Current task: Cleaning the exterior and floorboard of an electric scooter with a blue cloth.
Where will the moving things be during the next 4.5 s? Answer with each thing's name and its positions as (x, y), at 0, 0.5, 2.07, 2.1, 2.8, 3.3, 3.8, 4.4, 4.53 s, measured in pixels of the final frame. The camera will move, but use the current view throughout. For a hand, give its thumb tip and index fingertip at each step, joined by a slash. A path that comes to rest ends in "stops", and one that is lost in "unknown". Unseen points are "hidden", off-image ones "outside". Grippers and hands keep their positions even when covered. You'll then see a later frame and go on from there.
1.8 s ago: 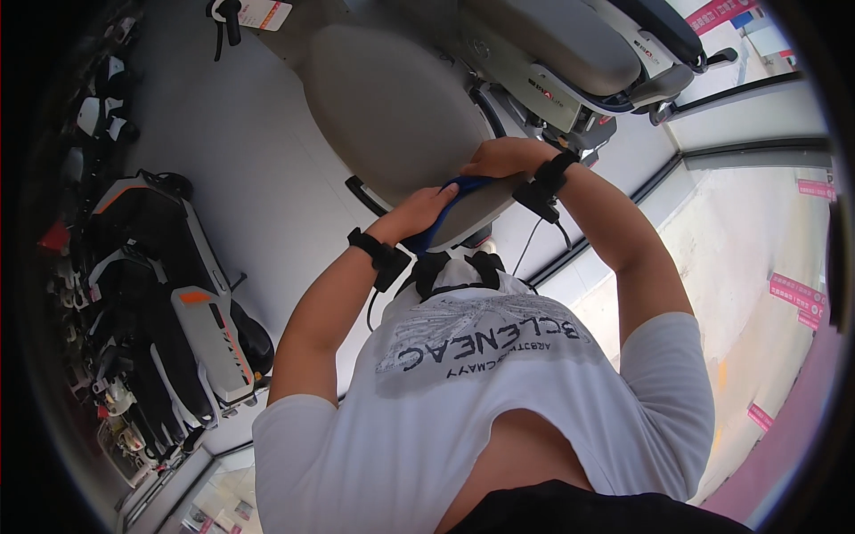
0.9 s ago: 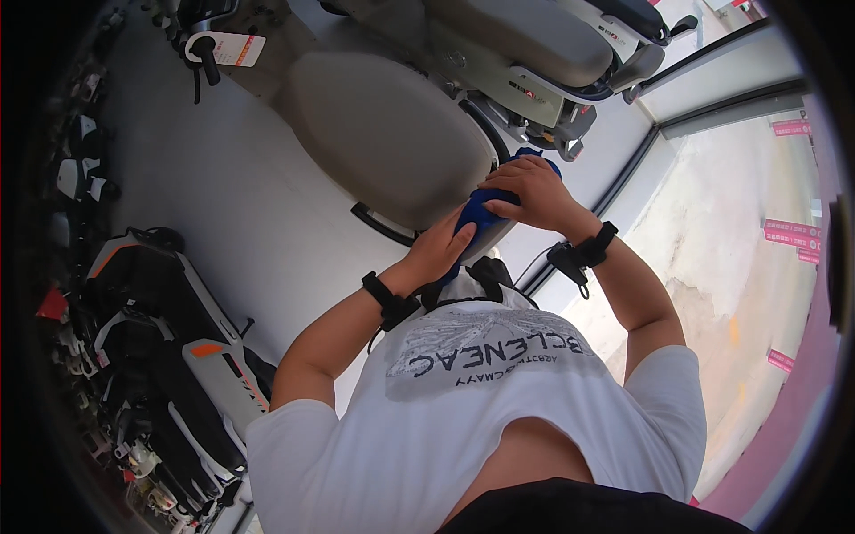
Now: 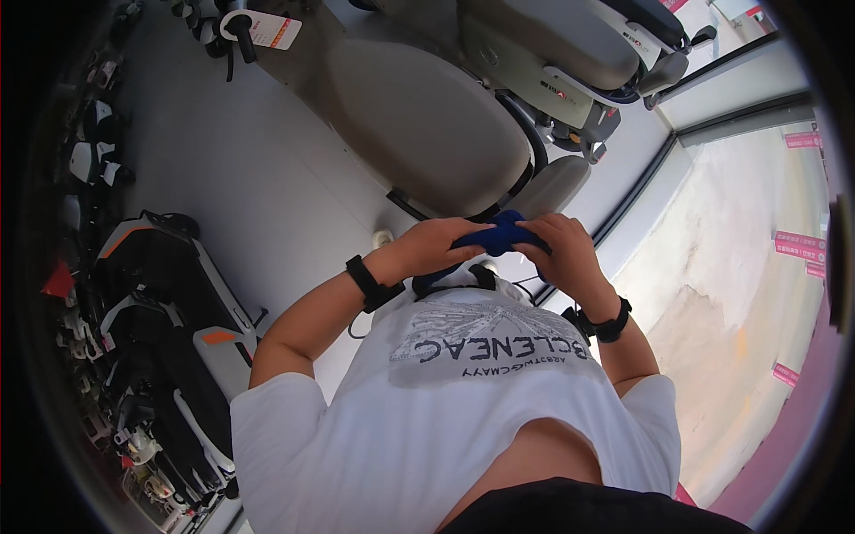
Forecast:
blue cloth: (498, 236) (420, 197) (447, 134) (450, 132) (479, 118) (468, 111) (480, 111) (473, 94) (433, 96)
left hand: (479, 249)/(489, 223) (396, 200)/(414, 187) (411, 150)/(436, 137) (412, 150)/(437, 137) (473, 96)/(484, 83) (422, 112)/(421, 105) (455, 116)/(477, 108) (438, 84)/(460, 80) (396, 93)/(420, 85)
right hand: (519, 249)/(521, 229) (427, 211)/(437, 193) (435, 173)/(453, 154) (438, 169)/(456, 152) (514, 126)/(526, 118) (483, 157)/(494, 158) (477, 138)/(493, 116) (474, 117)/(488, 101) (433, 122)/(447, 99)

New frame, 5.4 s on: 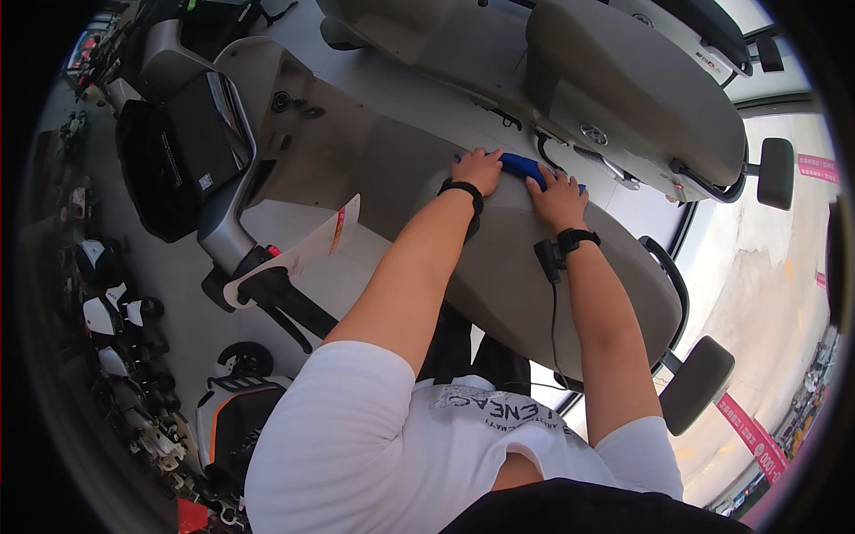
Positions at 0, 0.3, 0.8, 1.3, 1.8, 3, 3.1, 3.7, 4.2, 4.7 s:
blue cloth: (520, 167) (517, 168) (497, 238) (495, 195) (502, 228) (545, 278) (555, 303) (619, 275) (588, 330) (597, 317)
left hand: (498, 164)/(498, 152) (492, 171)/(495, 159) (465, 250)/(472, 229) (469, 196)/(467, 171) (464, 242)/(478, 219) (509, 293)/(529, 275) (525, 319)/(543, 300) (605, 265)/(617, 234) (552, 341)/(579, 332) (563, 332)/(586, 314)
right hand: (530, 182)/(543, 165) (532, 190)/(538, 169) (510, 277)/(510, 248) (506, 228)/(504, 197) (527, 266)/(515, 241) (566, 315)/(561, 295) (574, 340)/(570, 321) (645, 297)/(651, 275) (597, 366)/(609, 349) (592, 340)/(611, 323)

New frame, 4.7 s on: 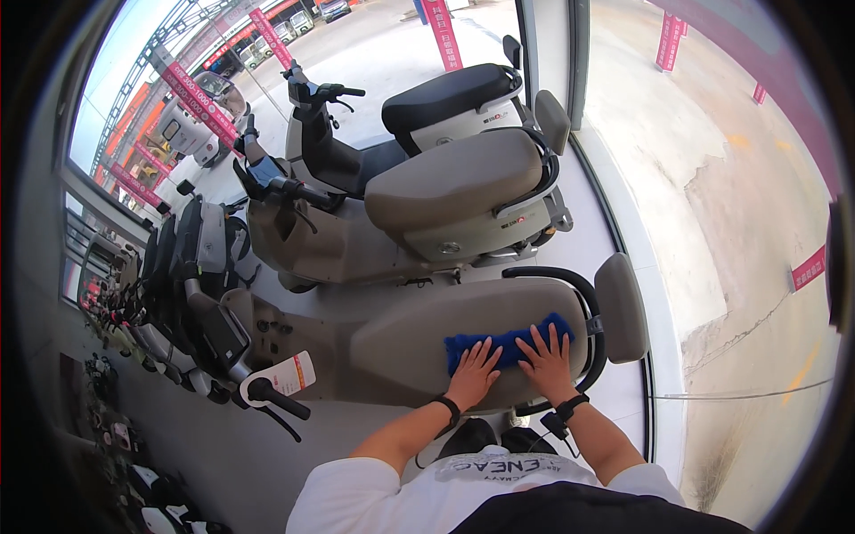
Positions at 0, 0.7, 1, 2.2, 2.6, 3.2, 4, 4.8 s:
blue cloth: (509, 347) (523, 342) (519, 372) (534, 345) (532, 362) (538, 393) (455, 454) (294, 392)
left hand: (497, 377)/(501, 351) (496, 367)/(508, 345) (497, 392)/(509, 367) (501, 365)/(520, 351) (502, 382)/(518, 363) (517, 411)/(529, 400) (428, 469)/(438, 460) (310, 422)/(300, 412)
right hand: (521, 365)/(519, 341) (553, 359)/(544, 346) (544, 396)/(539, 379) (563, 358)/(561, 346) (566, 375)/(562, 369) (571, 398)/(565, 396) (489, 452)/(479, 443) (309, 394)/(316, 379)

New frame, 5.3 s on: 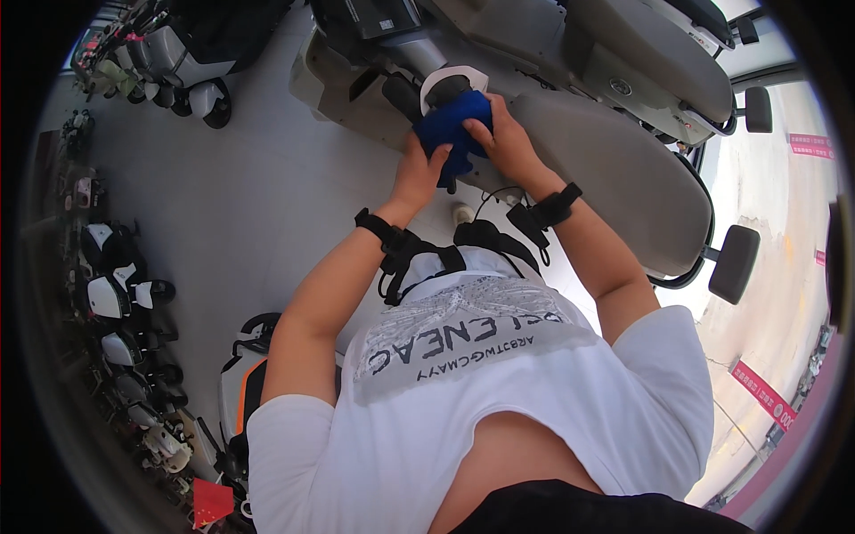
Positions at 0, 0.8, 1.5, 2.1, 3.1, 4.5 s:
blue cloth: (452, 131) (456, 241) (455, 124) (461, 151) (452, 142) (479, 165)
left hand: (449, 145)/(425, 128) (435, 244)/(432, 221) (431, 130)/(426, 126) (449, 148)/(452, 132) (452, 155)/(456, 140) (473, 177)/(479, 160)
right hand: (465, 125)/(480, 97) (477, 243)/(494, 233) (466, 140)/(483, 138) (475, 157)/(482, 142) (457, 160)/(459, 145) (480, 179)/(486, 164)

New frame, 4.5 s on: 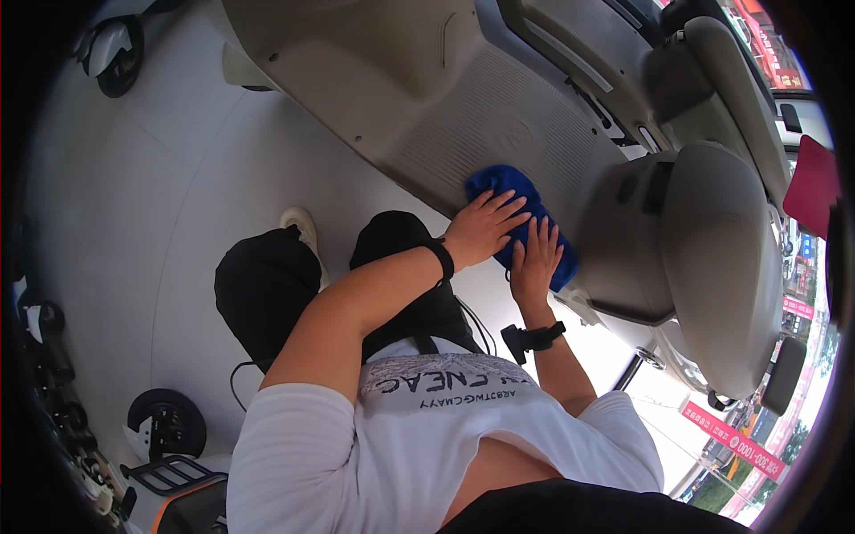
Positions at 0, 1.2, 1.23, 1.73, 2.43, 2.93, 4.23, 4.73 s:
blue cloth: (522, 220) (410, 113) (413, 115) (440, 11) (415, 71) hidden outside hidden
left hand: (509, 240)/(525, 213) (387, 129)/(402, 105) (390, 130)/(404, 107) (427, 62)/(467, 35) (400, 125)/(426, 93) unknown
right hand: (518, 245)/(534, 221) (402, 147)/(403, 114) (405, 148)/(406, 115) (466, 55)/(469, 19) (456, 102)/(447, 60) unknown

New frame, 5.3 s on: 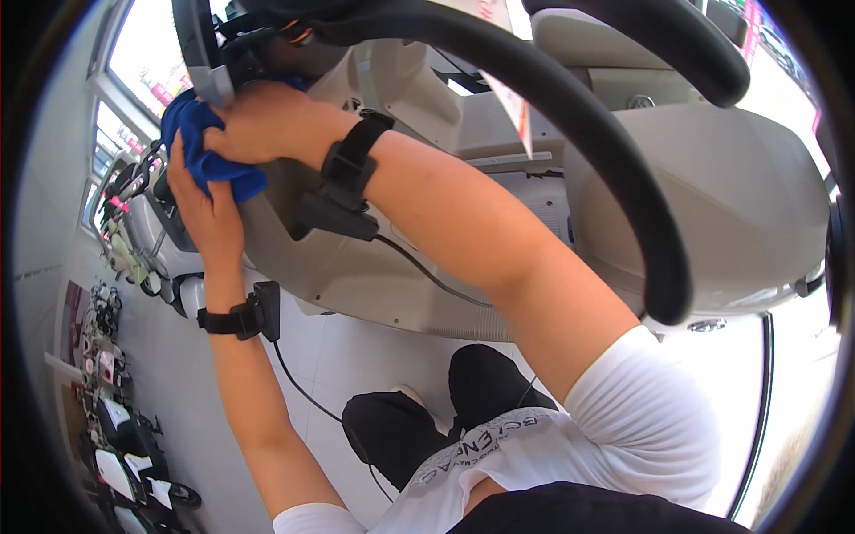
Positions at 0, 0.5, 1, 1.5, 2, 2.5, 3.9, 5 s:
blue cloth: (204, 138) (250, 183) (644, 179) (540, 185) (552, 308) (519, 303) (459, 272) (482, 264)
left hand: (215, 158)/(181, 132) (256, 227)/(234, 202) (601, 195)/(631, 167) (500, 225)/(520, 202) (519, 319)/(541, 308) (484, 321)/(506, 304) (457, 293)/(443, 270) (488, 293)/(489, 264)
right hand: (214, 142)/(223, 122) (292, 200)/(271, 165) (674, 160)/(663, 123) (545, 187)/(523, 172) (570, 326)/(558, 305) (541, 320)/(526, 301) (468, 284)/(456, 260) (508, 278)/(503, 255)

